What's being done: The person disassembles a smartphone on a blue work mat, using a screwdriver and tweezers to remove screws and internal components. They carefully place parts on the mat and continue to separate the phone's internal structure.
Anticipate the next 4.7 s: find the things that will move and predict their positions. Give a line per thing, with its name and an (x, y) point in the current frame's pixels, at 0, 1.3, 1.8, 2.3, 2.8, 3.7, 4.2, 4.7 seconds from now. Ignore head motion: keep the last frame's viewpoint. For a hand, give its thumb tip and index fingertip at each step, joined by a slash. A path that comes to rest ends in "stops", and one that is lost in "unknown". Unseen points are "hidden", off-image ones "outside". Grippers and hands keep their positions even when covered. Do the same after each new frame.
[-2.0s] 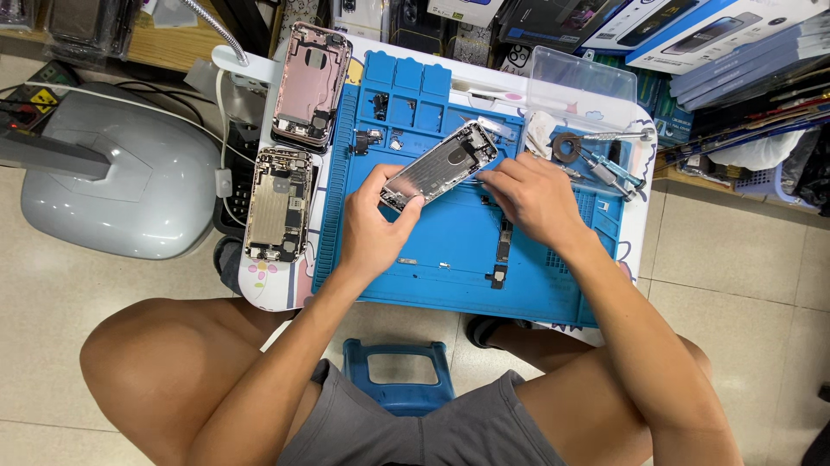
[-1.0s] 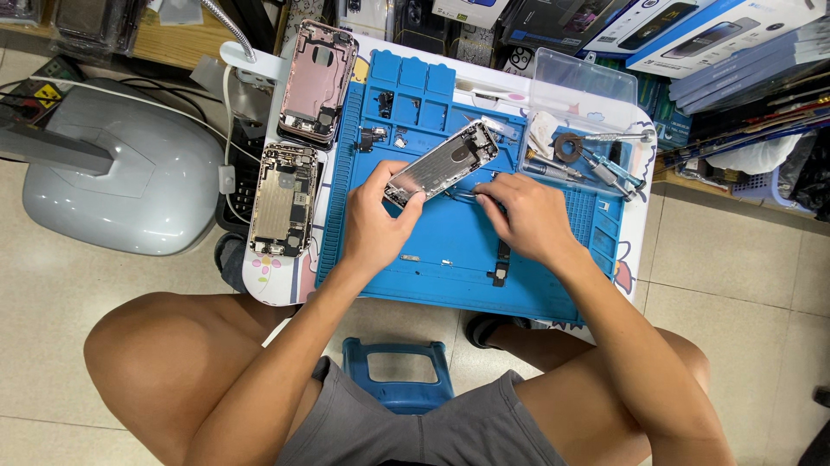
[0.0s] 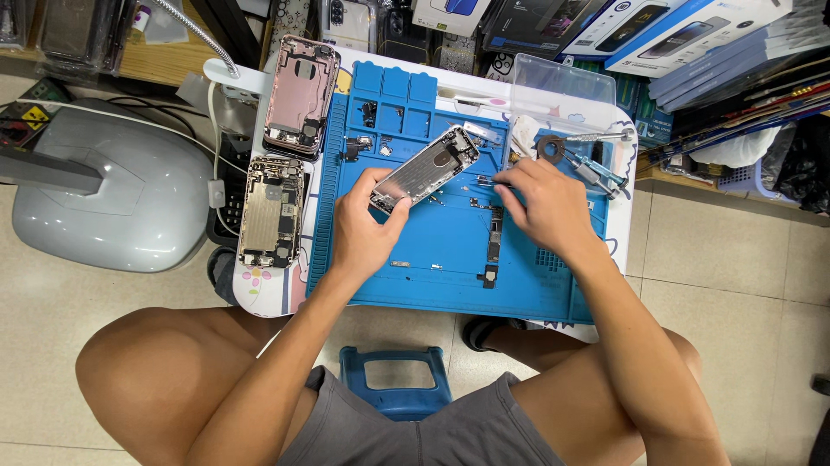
silver phone housing: (425, 171) (427, 173) (428, 172) (427, 173) (429, 174) (434, 176) (454, 235) (449, 236)
dark metal tweezers: (495, 185) (490, 189) (487, 190) (490, 179) (486, 180) (553, 183) (569, 248) (565, 249)
left hand: (403, 202)/(400, 186) (405, 205)/(403, 189) (404, 206)/(403, 189) (404, 204)/(403, 189) (404, 205)/(403, 190) (410, 206)/(410, 189) (420, 242)/(427, 235) (413, 241)/(424, 228)
right hand: (498, 187)/(499, 183) (493, 192)/(492, 188) (491, 192)/(491, 189) (492, 176)/(491, 174) (492, 178)/(489, 175) (549, 189)/(549, 182) (568, 253)/(572, 246) (563, 252)/(568, 245)

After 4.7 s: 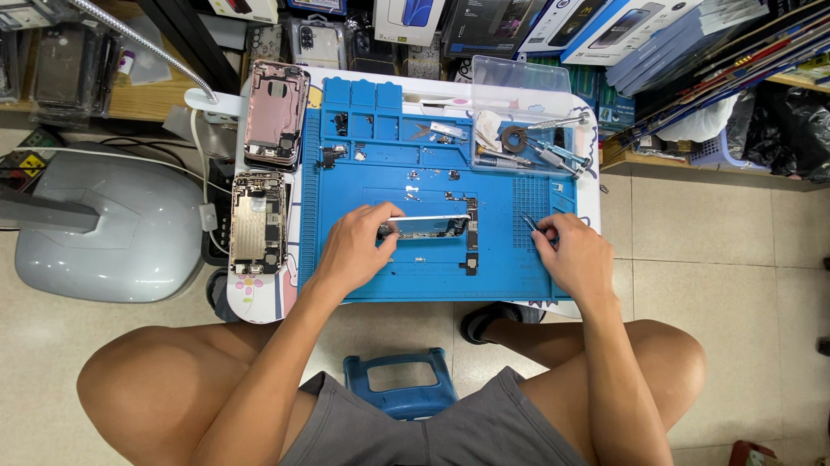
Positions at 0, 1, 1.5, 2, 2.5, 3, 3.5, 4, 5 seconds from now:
light blue precision screwdriver: (560, 151) (560, 151) (556, 151) (557, 152) (558, 153) (602, 154) (558, 202) (518, 204) (475, 220)
left hand: (391, 236)/(400, 223) (396, 238)/(401, 227) (397, 238)/(401, 231) (398, 238)/(399, 233) (399, 237)/(398, 235) (399, 237)/(397, 234) (395, 237)/(394, 231) (403, 240)/(395, 227) (425, 231)/(431, 221)
right hand: (536, 234)/(540, 227) (591, 158)/(597, 143) (582, 158)/(579, 152) (581, 160)/(578, 156) (584, 163)/(583, 156) (637, 147)/(632, 138) (600, 180)/(580, 192) (554, 183)/(520, 198) (454, 215)/(461, 222)

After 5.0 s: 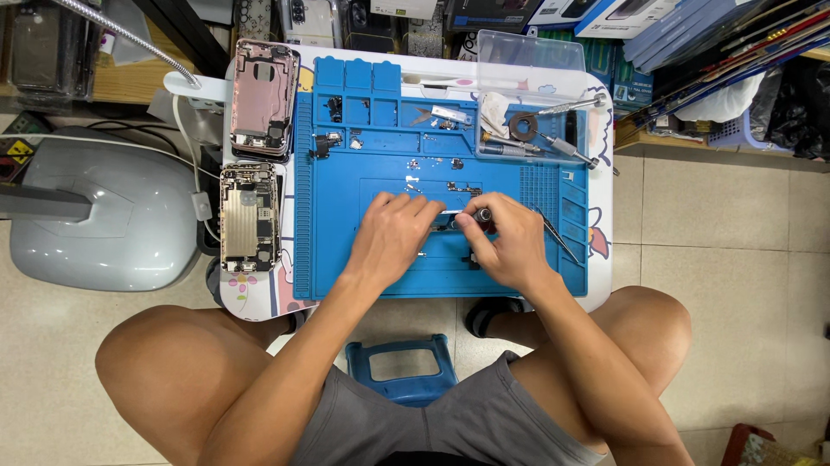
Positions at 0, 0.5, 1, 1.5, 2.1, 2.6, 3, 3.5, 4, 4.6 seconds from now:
silver phone housing: (444, 221) (433, 222) (435, 222) (435, 222) (420, 220) stops
light blue precision screwdriver: (481, 216) (464, 216) (464, 215) (461, 214) (451, 203) (451, 202) (449, 204) (448, 207) (449, 214) (450, 213)
left hand: (428, 225)/(434, 215) (426, 211)/(433, 215) (422, 208)/(431, 217) (423, 208)/(429, 219) (400, 233)/(411, 209) (401, 233)/(412, 211) (402, 232)/(410, 212) (402, 233)/(408, 213) stops
right hand: (459, 211)/(466, 218) (447, 212)/(453, 218) (447, 211)/(454, 219) (445, 212)/(453, 217) (443, 201)/(448, 197) (440, 195)/(446, 192) (444, 199)/(438, 192) (437, 198)/(438, 189) (437, 205)/(429, 192) (439, 209)/(437, 196)

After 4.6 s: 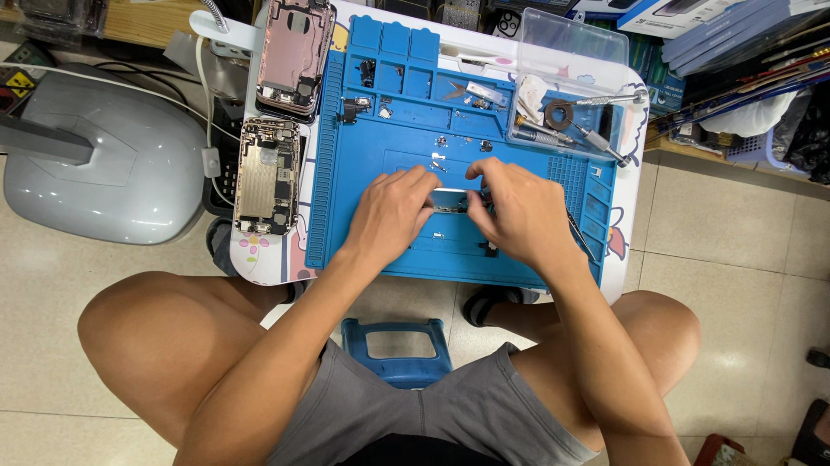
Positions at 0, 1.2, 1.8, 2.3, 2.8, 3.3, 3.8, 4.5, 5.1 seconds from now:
light blue precision screwdriver: (482, 195) (483, 197) (488, 196) (508, 231) (510, 237) (508, 240) (490, 239) (488, 230) (503, 228)
right hand: (471, 190)/(471, 177) (470, 195)/(474, 183) (475, 197)/(481, 188) (506, 232)/(496, 219) (506, 240)/(498, 222) (496, 237)/(492, 236) (481, 231)/(479, 233) (483, 235)/(469, 233) (486, 240)/(466, 234)

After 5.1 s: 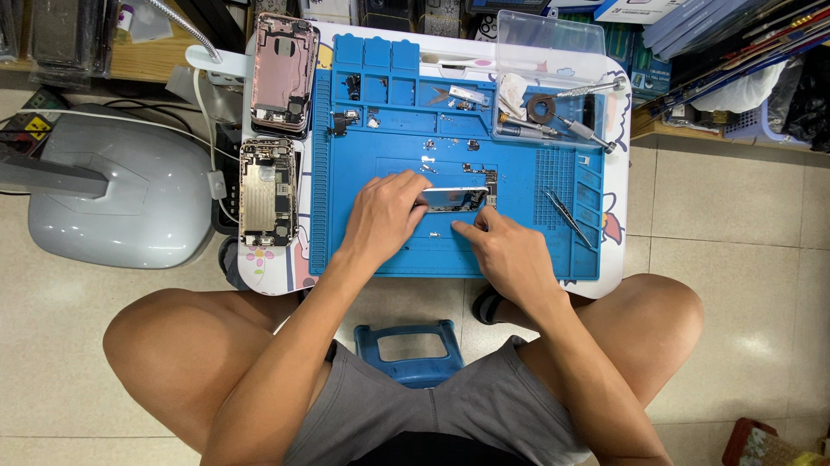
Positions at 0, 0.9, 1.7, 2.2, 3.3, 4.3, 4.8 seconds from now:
light blue precision screwdriver: (493, 221) (514, 215) (511, 186) (489, 194) (469, 185) (478, 188) (477, 183)
left hand: (423, 207)/(426, 195) (427, 208)/(428, 191) (454, 209)/(448, 195) stops
right hand: (479, 235)/(459, 231) (505, 214)/(496, 210) (492, 184)/(493, 193) (471, 193)/(480, 192) (467, 178)/(461, 165) (474, 182)/(468, 169) (474, 180)/(474, 175)

